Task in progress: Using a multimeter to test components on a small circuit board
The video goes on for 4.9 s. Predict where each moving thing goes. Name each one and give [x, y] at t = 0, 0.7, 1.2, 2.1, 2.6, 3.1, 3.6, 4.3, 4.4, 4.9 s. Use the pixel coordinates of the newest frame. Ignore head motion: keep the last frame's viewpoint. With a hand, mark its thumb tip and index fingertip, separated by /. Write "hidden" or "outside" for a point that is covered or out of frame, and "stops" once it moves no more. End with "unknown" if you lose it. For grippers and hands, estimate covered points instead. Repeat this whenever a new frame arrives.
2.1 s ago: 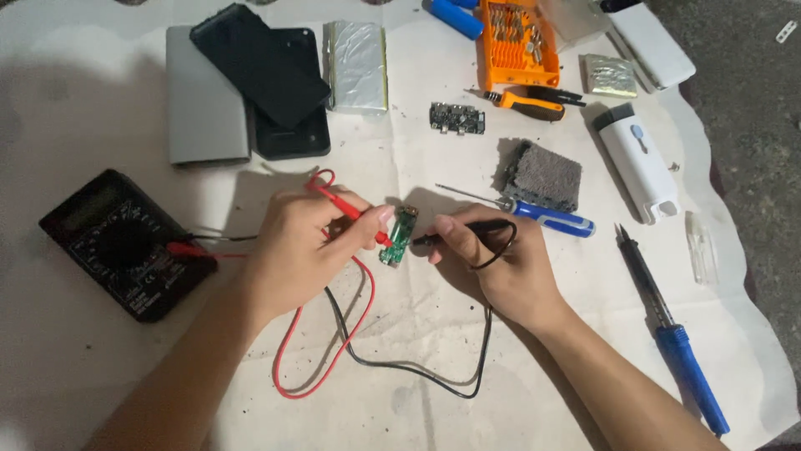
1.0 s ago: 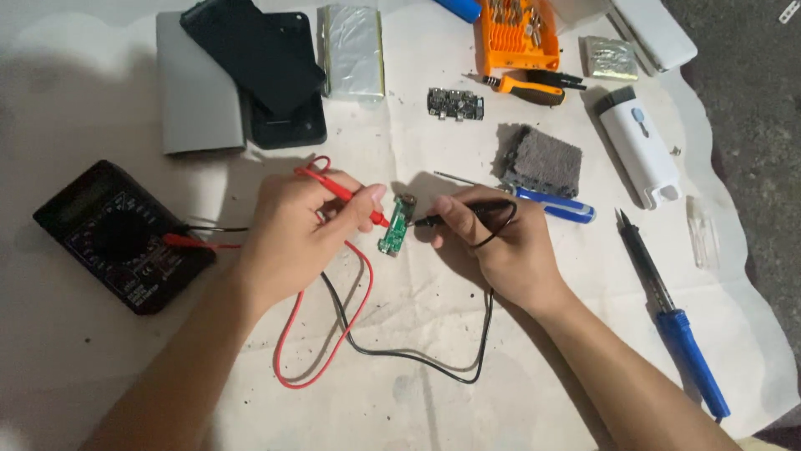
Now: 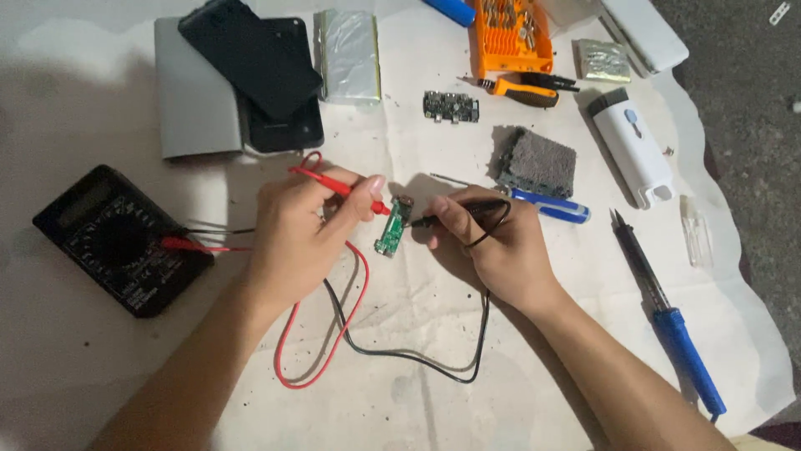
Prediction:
red multimeter probe: [343, 190] [348, 196] [357, 192] [368, 182] [367, 182] [365, 184] [367, 186] [366, 183] [366, 182] [382, 199]
left hand: [377, 183]/[370, 202] [386, 190]/[379, 206] [399, 188]/[384, 202] [400, 181]/[371, 210] [400, 183]/[379, 204] [398, 188]/[380, 201] [399, 187]/[378, 202] [397, 183]/[377, 202] [398, 185]/[380, 203] [425, 205]/[402, 214]

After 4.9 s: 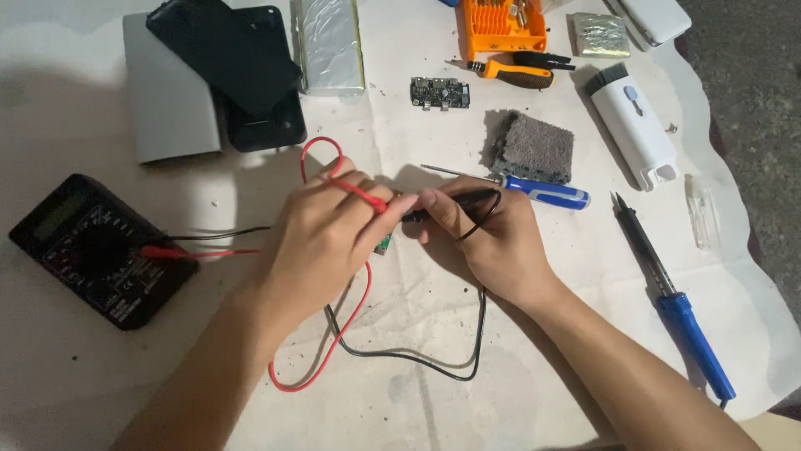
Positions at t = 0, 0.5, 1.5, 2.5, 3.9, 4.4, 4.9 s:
red multimeter probe: [365, 197] [334, 223] [319, 199] [317, 190] [309, 188] [313, 183] [314, 181]
black multimeter probe: [447, 205] [448, 205] [440, 205] [401, 202] [448, 184] [433, 198] [434, 196]
small green circuit board: [384, 239] [384, 239] [384, 239] [373, 235] [380, 223] stops
left hand: [411, 200]/[387, 211] [363, 225]/[373, 209] [351, 199]/[355, 210] [351, 189]/[348, 219] [345, 185]/[346, 211] [344, 174]/[324, 215] [347, 178]/[339, 206]
right hand: [427, 196]/[417, 214] [430, 196]/[419, 213] [422, 200]/[413, 207] [353, 203]/[380, 226] [424, 175]/[417, 203] [408, 195]/[404, 209] [408, 189]/[403, 214]

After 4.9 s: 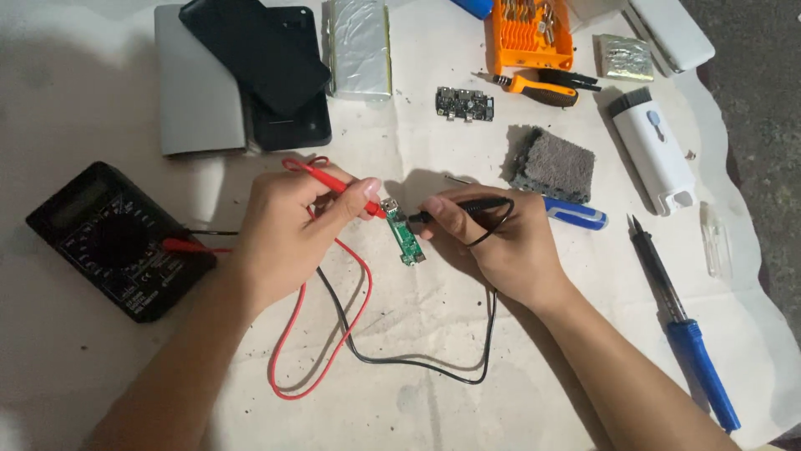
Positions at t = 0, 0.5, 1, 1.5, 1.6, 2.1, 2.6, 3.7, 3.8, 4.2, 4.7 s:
red multimeter probe: [338, 187] [338, 189] [338, 189] [354, 179] [356, 175] [360, 176] [355, 171] [353, 176] stops
left hand: [371, 185]/[359, 212] [369, 188]/[362, 211] [372, 189]/[369, 204] [383, 182]/[387, 195] [385, 178]/[389, 194] [383, 169]/[376, 197] [380, 168]/[373, 196] [376, 172]/[372, 200] stops
right hand: [431, 201]/[423, 225] [429, 206]/[420, 218] [430, 202]/[421, 219] [427, 196]/[423, 234] [426, 193]/[425, 236] [422, 202]/[424, 223] [437, 185]/[436, 209] [432, 189]/[431, 211] [428, 192]/[429, 211] [426, 188]/[422, 206] [431, 187]/[426, 204]

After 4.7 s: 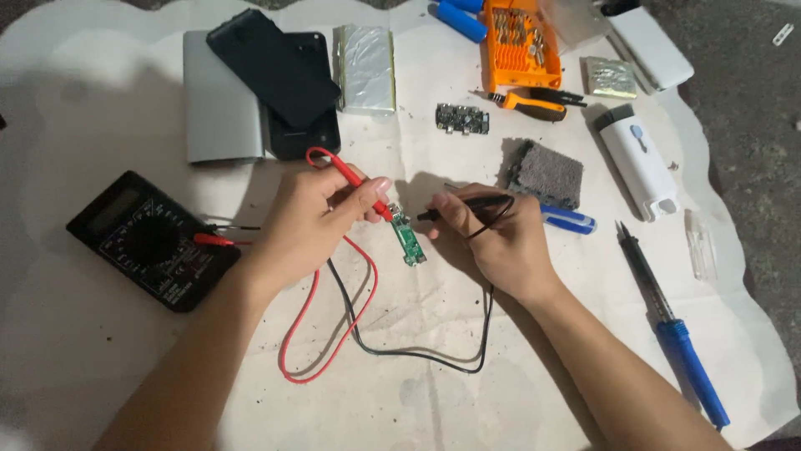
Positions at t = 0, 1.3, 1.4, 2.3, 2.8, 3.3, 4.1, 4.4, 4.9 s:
black multimeter probe: [463, 208] [462, 207] [463, 205] [453, 205] [446, 182] stops
right hand: [433, 195]/[428, 210] [433, 194]/[432, 219] [434, 189]/[429, 221] [420, 201]/[420, 203] [422, 181]/[422, 197] [423, 176]/[422, 200] [423, 181]/[424, 202] [414, 178]/[428, 172] [418, 180]/[439, 176]

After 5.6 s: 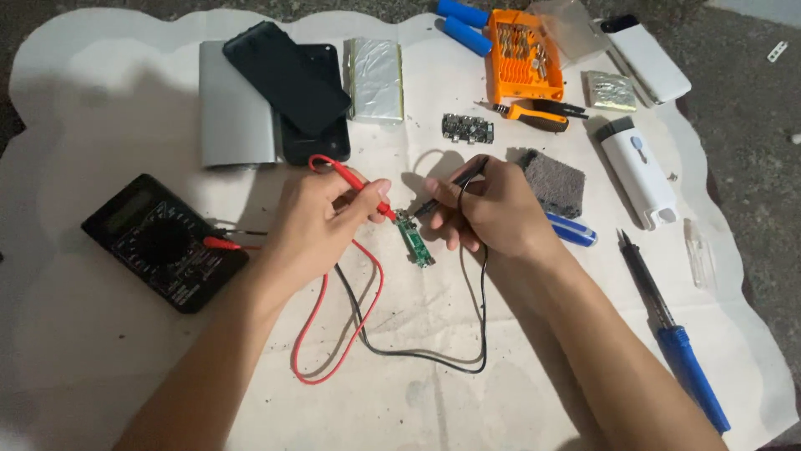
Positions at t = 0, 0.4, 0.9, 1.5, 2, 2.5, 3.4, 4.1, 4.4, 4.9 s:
black multimeter probe: [449, 189] [459, 187] [452, 192] [453, 191] [452, 190] [455, 191] [455, 188] [458, 183] [465, 181] [457, 187]
right hand: [423, 181]/[442, 192] [433, 178]/[447, 183] [435, 174]/[432, 200] [443, 170]/[435, 198] [439, 171]/[435, 197] [446, 167]/[437, 195] [442, 170]/[435, 196] [446, 164]/[436, 191] [462, 157]/[450, 187] [448, 166]/[438, 193]

